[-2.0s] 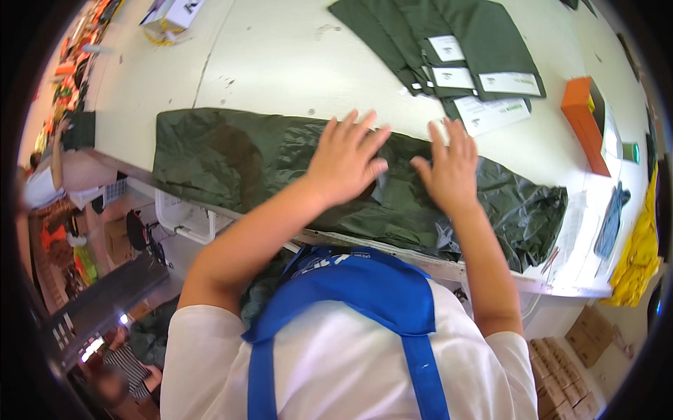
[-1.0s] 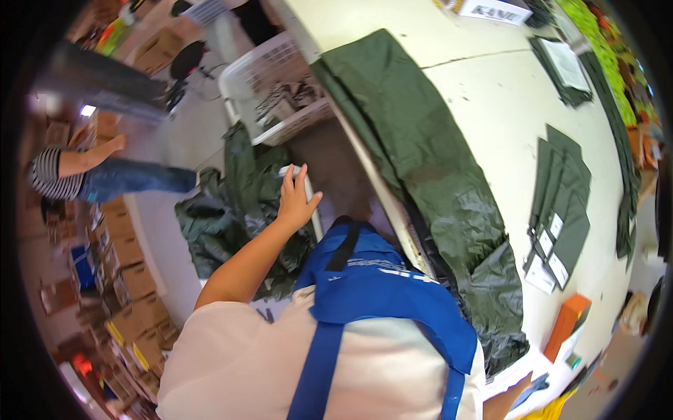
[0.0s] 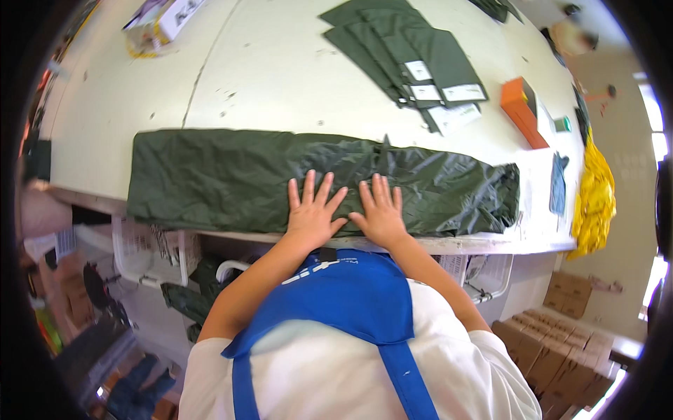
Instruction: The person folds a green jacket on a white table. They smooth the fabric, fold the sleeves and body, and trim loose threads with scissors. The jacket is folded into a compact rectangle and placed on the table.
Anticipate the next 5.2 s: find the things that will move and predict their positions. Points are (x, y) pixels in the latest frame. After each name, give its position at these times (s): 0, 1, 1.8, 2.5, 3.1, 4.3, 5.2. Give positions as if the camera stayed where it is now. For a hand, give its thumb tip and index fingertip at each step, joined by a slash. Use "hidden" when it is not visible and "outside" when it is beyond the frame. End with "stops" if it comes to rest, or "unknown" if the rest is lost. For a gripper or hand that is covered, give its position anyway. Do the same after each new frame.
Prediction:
dark green jacket: (326, 181) (292, 177) (300, 184) (459, 154) (434, 176) (405, 178) (414, 179)
left hand: (345, 221)/(346, 189) (220, 202)/(181, 213) (168, 215)/(164, 213) (508, 230)/(512, 212) (363, 250)/(366, 212) (350, 177)/(356, 148) (468, 188)/(469, 182)
right hand: (358, 211)/(368, 183) (360, 187)/(374, 156) (352, 240)/(370, 193) (341, 240)/(337, 214) (379, 268)/(367, 255) (482, 194)/(484, 189) (515, 224)/(513, 220)

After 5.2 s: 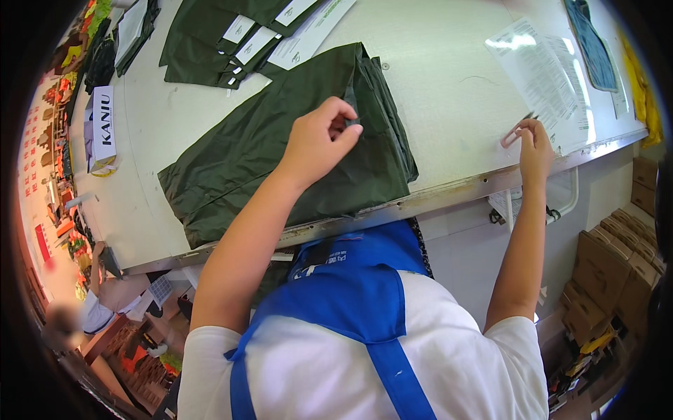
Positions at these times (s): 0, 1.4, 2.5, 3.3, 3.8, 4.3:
dark green jacket: (289, 152) (266, 155) (251, 172) (229, 187) (312, 154) (343, 148)
small red thread scissors: (517, 130) (418, 95) (477, 99) stops
left hand: (352, 129)/(351, 118) (341, 139)/(340, 103) (197, 182)/(184, 163) (161, 226)/(164, 205) (260, 180)/(245, 161) (304, 178)/(270, 155)
right hand: (526, 130)/(522, 124) (409, 108)/(417, 93) (357, 101)/(358, 66) (252, 169)/(260, 138) (275, 156)/(279, 130) (367, 231)/(363, 214)

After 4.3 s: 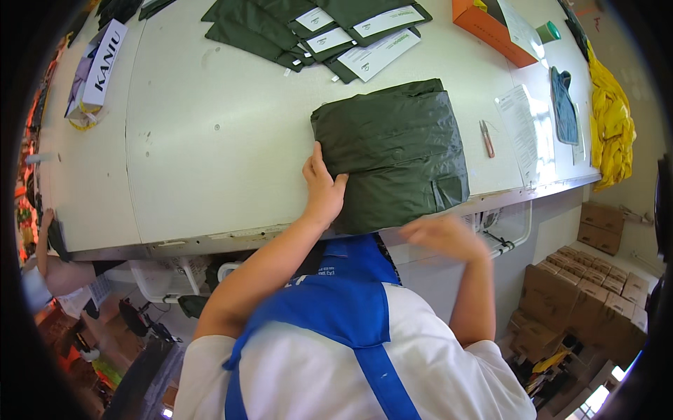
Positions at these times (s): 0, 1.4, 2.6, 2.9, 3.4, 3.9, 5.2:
dark green jacket: (391, 155) (338, 149) (321, 174) (307, 169) (309, 171) (335, 169) (362, 157)
green pouch with white label: hidden hidden (245, 45) (245, 45) (245, 45) (245, 36) (220, 166)
left hand: (345, 174)/(315, 144) (313, 190)/(308, 170) (313, 207)/(302, 189) (323, 204)/(320, 196) (340, 235)/(348, 222) (289, 48)/(286, 55) (254, 212)/(241, 194)
right hand: (416, 223)/(408, 211) (388, 180)/(395, 174) (365, 181)/(360, 153) (337, 200)/(348, 148) (354, 217)/(356, 155) (377, 212)/(384, 157) (394, 193)/(397, 142)

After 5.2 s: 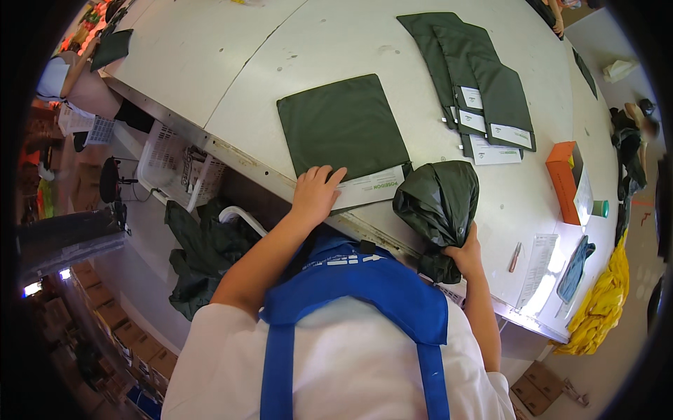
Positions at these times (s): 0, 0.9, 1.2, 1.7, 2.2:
dark green jacket: (440, 210) (373, 230) (418, 203) (379, 201) (400, 219)
green pouch with white label: (344, 136) (341, 132) (339, 132) (350, 122) (386, 136)
left hand: (335, 191)/(341, 170) (341, 199)/(353, 179) (335, 177)/(350, 164) (330, 167)/(334, 158) (394, 187)/(401, 179)
right hand: (446, 250)/(468, 217) (415, 265)/(412, 225) (447, 242)/(450, 212) (416, 224)/(421, 188) (406, 223)/(428, 193)

